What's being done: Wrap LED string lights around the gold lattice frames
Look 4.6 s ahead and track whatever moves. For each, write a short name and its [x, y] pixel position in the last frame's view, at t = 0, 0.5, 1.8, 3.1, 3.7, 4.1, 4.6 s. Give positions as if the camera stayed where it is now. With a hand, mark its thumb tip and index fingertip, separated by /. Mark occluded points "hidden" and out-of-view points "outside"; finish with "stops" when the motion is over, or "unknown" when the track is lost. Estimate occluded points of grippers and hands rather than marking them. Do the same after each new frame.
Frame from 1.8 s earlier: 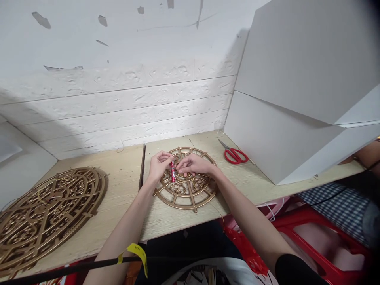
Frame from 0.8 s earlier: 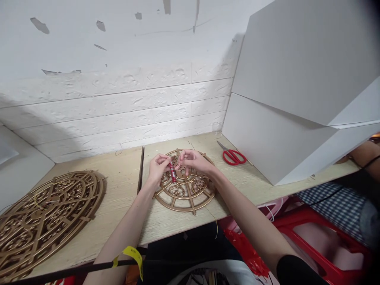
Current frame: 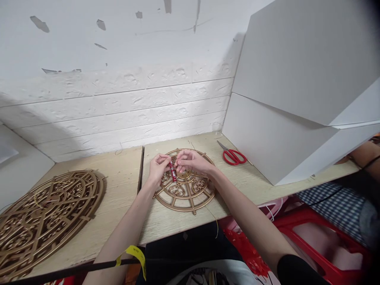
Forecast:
right hand: [178, 164]/[178, 160] [181, 169]/[178, 159] [181, 177]/[182, 176] [178, 166]/[177, 158] [181, 162]/[179, 158] [182, 166]/[178, 162] [179, 167]/[177, 163]

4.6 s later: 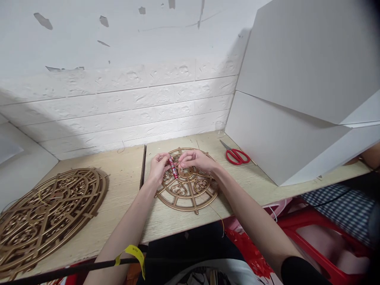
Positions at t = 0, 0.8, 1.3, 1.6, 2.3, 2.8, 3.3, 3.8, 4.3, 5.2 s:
small shiny red cylinder: [173, 169] [172, 166] [165, 168] [165, 173] [168, 178] [165, 170] [165, 168] [166, 168] [166, 167] [173, 172]
left hand: [171, 155]/[168, 155] [170, 154]/[167, 155] [168, 154]/[166, 153] [175, 154]/[175, 156] [186, 169]/[182, 164] [179, 157]/[175, 154] [177, 154]/[172, 151] [178, 154]/[173, 153] [175, 153]/[172, 151] [183, 163]/[184, 159]
right hand: [181, 166]/[179, 162] [179, 178]/[177, 177] [180, 164]/[178, 162] [182, 159]/[182, 155] [186, 154]/[186, 151] [183, 159]/[182, 156] [180, 163]/[177, 156] [178, 165]/[177, 156] [178, 162]/[177, 154] [181, 154]/[184, 151]

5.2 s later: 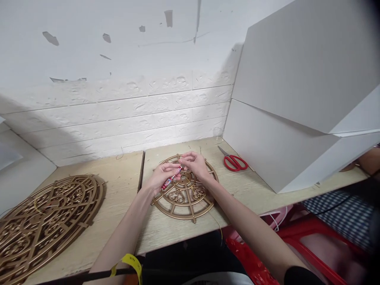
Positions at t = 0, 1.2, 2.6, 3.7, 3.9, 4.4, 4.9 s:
small shiny red cylinder: [170, 179] [168, 175] [167, 174] [169, 172] [167, 171] [170, 166] [171, 167]
left hand: [181, 170]/[181, 166] [175, 166]/[173, 163] [168, 165]/[169, 163] [170, 164]/[170, 162] [168, 162]/[170, 162] [167, 163]/[165, 162] [166, 164]/[165, 163]
right hand: [179, 161]/[182, 158] [174, 174]/[174, 176] [170, 188]/[173, 189] [168, 186]/[166, 185] [169, 184]/[166, 184] [175, 177]/[172, 171] [178, 176]/[175, 171]

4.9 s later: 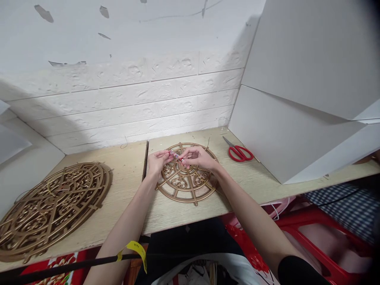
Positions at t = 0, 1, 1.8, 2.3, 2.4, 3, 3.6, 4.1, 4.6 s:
right hand: [182, 165]/[179, 159] [184, 164]/[181, 160] [181, 169]/[179, 164] [180, 172]/[179, 167] [180, 173]/[179, 167] [180, 173]/[178, 168] [179, 173]/[179, 168] [176, 170]/[175, 167] [175, 165]/[172, 164]

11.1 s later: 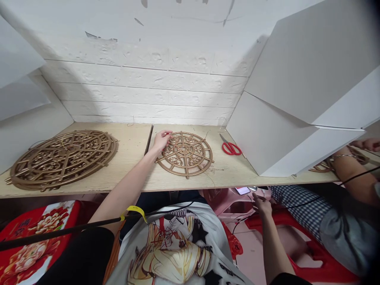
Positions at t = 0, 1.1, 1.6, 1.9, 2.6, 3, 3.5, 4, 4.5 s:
small shiny red cylinder: [167, 140] [166, 139] [165, 138] [168, 138] [168, 135] [166, 135] [172, 135] [174, 135] [178, 136]
left hand: [172, 136]/[173, 132] [169, 136]/[170, 129] [169, 135]/[167, 127] [172, 134]/[169, 126] [172, 136]/[171, 131] [172, 135]/[171, 129] [174, 134]/[174, 130] [176, 135]/[176, 132] [180, 136]/[179, 134]

